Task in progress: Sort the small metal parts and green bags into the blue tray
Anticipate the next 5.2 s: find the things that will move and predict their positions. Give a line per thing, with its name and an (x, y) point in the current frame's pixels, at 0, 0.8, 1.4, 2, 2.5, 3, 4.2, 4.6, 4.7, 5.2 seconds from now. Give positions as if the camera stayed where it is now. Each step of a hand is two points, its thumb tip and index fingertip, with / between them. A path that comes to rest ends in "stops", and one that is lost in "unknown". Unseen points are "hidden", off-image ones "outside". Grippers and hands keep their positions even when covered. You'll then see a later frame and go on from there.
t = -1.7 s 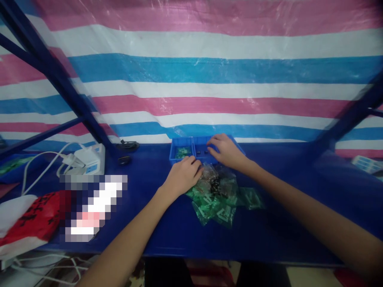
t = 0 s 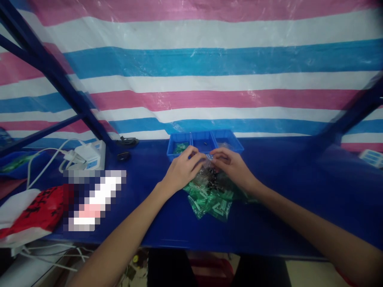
small clear plastic bag: (207, 160) (205, 160) (207, 161) (204, 162) (206, 158) (208, 154) (224, 144) stops
left hand: (202, 162)/(205, 158) (204, 165)/(207, 154) (203, 162)/(208, 158) (204, 166)/(209, 156) (203, 163)/(209, 153) (208, 169)/(208, 164) (200, 162)/(202, 159) (201, 162)/(203, 160) (203, 164)/(204, 161) (206, 166)/(206, 163)
right hand: (212, 160)/(211, 156) (212, 158)/(211, 159) (211, 161)/(206, 158) (209, 160)/(211, 167) (210, 161)/(208, 162) (215, 155)/(212, 153) (218, 171)/(217, 172) (214, 166)/(213, 167) (212, 166)/(211, 166) (210, 164)/(208, 163)

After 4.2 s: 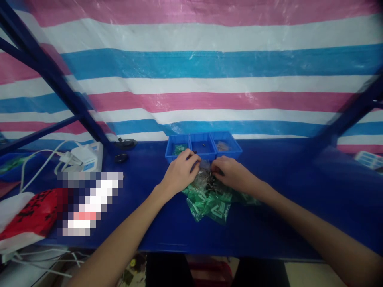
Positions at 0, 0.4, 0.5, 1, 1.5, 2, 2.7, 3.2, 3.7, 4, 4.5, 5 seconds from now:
small black metal part: hidden (209, 167) (207, 166) (205, 164) (206, 164) (206, 163) (206, 164) (207, 163) (205, 165) (205, 155) hidden hidden
left hand: (198, 163)/(201, 161) (199, 164)/(202, 161) (201, 166)/(203, 163) (205, 168)/(205, 164) (204, 165)/(206, 161) (204, 166)/(205, 164) (204, 167)/(206, 162) (205, 166)/(205, 165) (204, 164)/(204, 166) (197, 162)/(200, 158) (193, 161)/(194, 159) (195, 163)/(198, 162)
right hand: (216, 173)/(215, 174) (212, 168)/(211, 169) (211, 168)/(210, 168) (208, 166)/(206, 164) (206, 166)/(207, 167) (208, 164)/(208, 165) (206, 166)/(207, 167) (208, 164)/(208, 166) (206, 167)/(205, 167) (208, 155)/(206, 156) (212, 152)/(207, 153) (218, 168)/(214, 166)

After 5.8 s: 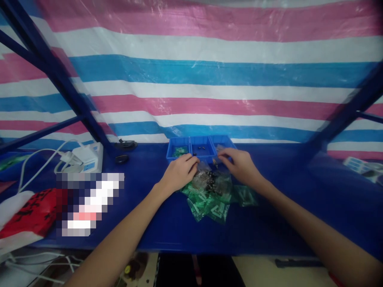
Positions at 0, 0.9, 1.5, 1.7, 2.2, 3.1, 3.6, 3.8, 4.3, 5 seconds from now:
small clear plastic bag: hidden (209, 167) (209, 162) (210, 167) (207, 158) (208, 162) (208, 160) (218, 146) (223, 148) (223, 148)
left hand: (197, 165)/(199, 163) (205, 170)/(209, 166) (206, 168)/(211, 157) (207, 170)/(211, 161) (204, 165)/(207, 153) (208, 170)/(209, 162) (204, 166)/(207, 154) (203, 166)/(207, 152) (197, 165)/(201, 161) (197, 169)/(202, 165)
right hand: (221, 157)/(217, 159) (212, 162)/(210, 161) (211, 162)/(212, 168) (212, 162)/(213, 168) (212, 161)/(208, 163) (211, 162)/(213, 172) (212, 163)/(212, 163) (223, 150)/(221, 150) (219, 160)/(216, 160) (212, 172)/(205, 168)

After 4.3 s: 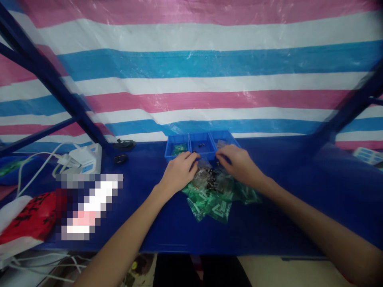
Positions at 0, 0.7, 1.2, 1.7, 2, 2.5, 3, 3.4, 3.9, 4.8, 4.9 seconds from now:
small clear plastic bag: hidden (202, 167) (203, 165) (204, 162) (207, 158) (209, 160) (204, 165) (204, 160) (208, 161) stops
left hand: (196, 162)/(200, 159) (197, 166)/(201, 162) (200, 162)/(202, 161) (201, 161)/(205, 158) (201, 164)/(208, 150) (202, 163)/(209, 157) (200, 160)/(203, 159) (203, 165)/(206, 156) (203, 164)/(207, 159) (204, 168)/(208, 157) (203, 168)/(208, 157)
right hand: (219, 156)/(215, 157) (212, 169)/(205, 165) (212, 163)/(207, 163) (212, 160)/(208, 158) (212, 157)/(211, 158) (213, 155)/(210, 155) (207, 165)/(204, 162) (209, 162)/(207, 164) (209, 158)/(208, 158) (209, 159)/(211, 167) (209, 159)/(211, 167)

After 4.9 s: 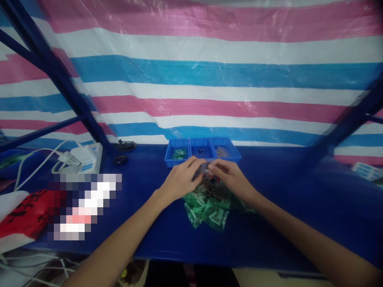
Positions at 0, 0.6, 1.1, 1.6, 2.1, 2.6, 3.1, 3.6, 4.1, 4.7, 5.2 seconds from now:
small clear plastic bag: (205, 168) (206, 165) (220, 149) (222, 152) stops
left hand: (202, 174)/(208, 163) (202, 169)/(205, 163) (203, 171)/(206, 164) (200, 168)/(203, 165) (200, 169)/(203, 166) (200, 169)/(203, 167) (200, 170)/(203, 168) (199, 169)/(202, 167) (199, 170)/(202, 169) (203, 174)/(204, 172) (206, 177)/(204, 175)
right hand: (209, 165)/(210, 174) (210, 166)/(208, 167) (227, 151)/(225, 150) (221, 161)/(217, 160) (219, 171)/(214, 173) (222, 173)/(215, 175) (222, 171)/(214, 173) (219, 168)/(211, 172) (215, 171)/(208, 173) (211, 171)/(207, 170) (207, 173)/(206, 173)

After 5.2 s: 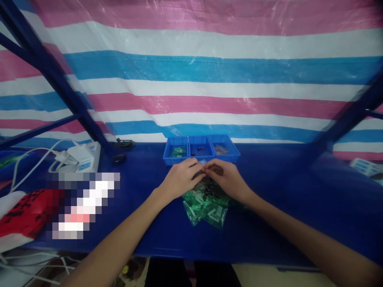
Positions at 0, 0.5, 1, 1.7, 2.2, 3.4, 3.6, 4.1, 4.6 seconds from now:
small black metal part: (204, 169) (204, 168) (204, 166) (205, 167) (204, 166) (205, 150) (203, 147) hidden hidden
left hand: (204, 175)/(203, 173) (204, 171)/(202, 171) (202, 169)/(202, 168) (202, 168)/(203, 166) (201, 170)/(204, 166) (195, 164)/(197, 162) (193, 164)/(195, 162) (194, 168)/(194, 165) (194, 164)/(197, 161)
right hand: (206, 170)/(204, 170) (206, 170)/(204, 168) (205, 169)/(203, 166) (206, 170)/(201, 166) (206, 167)/(203, 169) (206, 150)/(206, 149) (207, 148)/(203, 146) (208, 168)/(203, 166) (208, 168)/(205, 166)

